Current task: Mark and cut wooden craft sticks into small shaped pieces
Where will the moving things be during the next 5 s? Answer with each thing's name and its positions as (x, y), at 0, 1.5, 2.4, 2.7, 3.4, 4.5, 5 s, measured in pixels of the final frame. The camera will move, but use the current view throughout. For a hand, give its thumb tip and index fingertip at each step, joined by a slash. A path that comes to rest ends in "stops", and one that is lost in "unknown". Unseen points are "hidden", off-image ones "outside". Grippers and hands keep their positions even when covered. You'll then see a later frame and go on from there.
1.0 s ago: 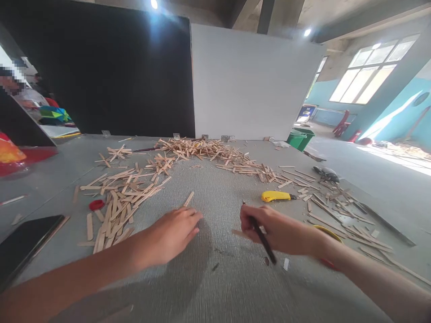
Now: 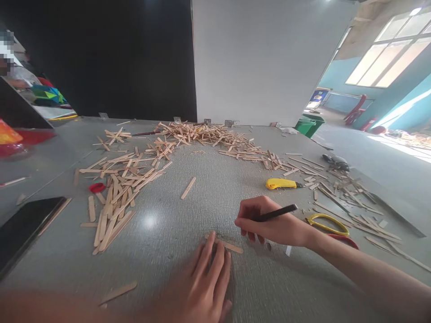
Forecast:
black pen: (269, 215) (258, 227) (258, 227) (258, 226) (257, 226) (264, 213) (264, 214)
wooden craft stick: (226, 244) (225, 239) (224, 240) (224, 240) (225, 240) (224, 254) (223, 248)
left hand: (232, 293)/(228, 256) (233, 296)/(235, 263) (234, 295)/(235, 265) (235, 295)/(235, 264) (236, 298)/(237, 265) (222, 267)/(223, 246) (206, 222)/(216, 216)
right hand: (234, 227)/(246, 231) (223, 231)/(240, 241) (224, 231)/(240, 242) (226, 231)/(242, 242) (224, 231)/(242, 243) (229, 215)/(242, 226) (229, 214)/(240, 225)

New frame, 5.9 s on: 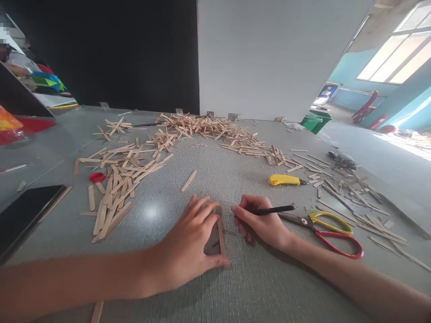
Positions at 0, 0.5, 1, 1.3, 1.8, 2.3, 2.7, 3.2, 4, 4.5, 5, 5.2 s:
black pen: (267, 211) (260, 225) stops
left hand: (228, 264)/(223, 226) (230, 262)/(229, 220) (233, 267)/(228, 224) stops
right hand: (229, 211)/(241, 221) (224, 227)/(239, 236) (225, 225)/(240, 236) (224, 225)/(238, 236) (225, 225)/(239, 235) (225, 226)/(239, 238) (224, 227)/(238, 239) (223, 228)/(240, 239) (224, 225)/(240, 235) (223, 227)/(239, 238) (224, 230)/(241, 239) (225, 226)/(241, 236)

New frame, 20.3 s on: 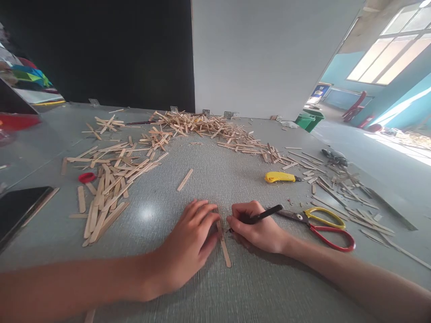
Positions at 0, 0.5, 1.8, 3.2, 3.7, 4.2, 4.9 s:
black pen: (258, 217) (273, 202) (253, 233) (261, 216) (260, 214) (255, 215) (255, 222)
wooden craft stick: (224, 243) (224, 211) (225, 210) (224, 205) (222, 199) (222, 202) (220, 199)
left hand: (216, 230)/(223, 222) (201, 215)/(203, 231) (212, 205)/(215, 205) (218, 202)/(212, 212) (212, 197)/(207, 205) (220, 206)/(212, 218) (217, 205)/(211, 218)
right hand: (222, 223)/(241, 231) (242, 189)/(248, 204) (233, 211)/(226, 213) (236, 194)/(231, 198) (241, 188)/(233, 193) (232, 197)/(238, 196) (230, 208)/(233, 209)

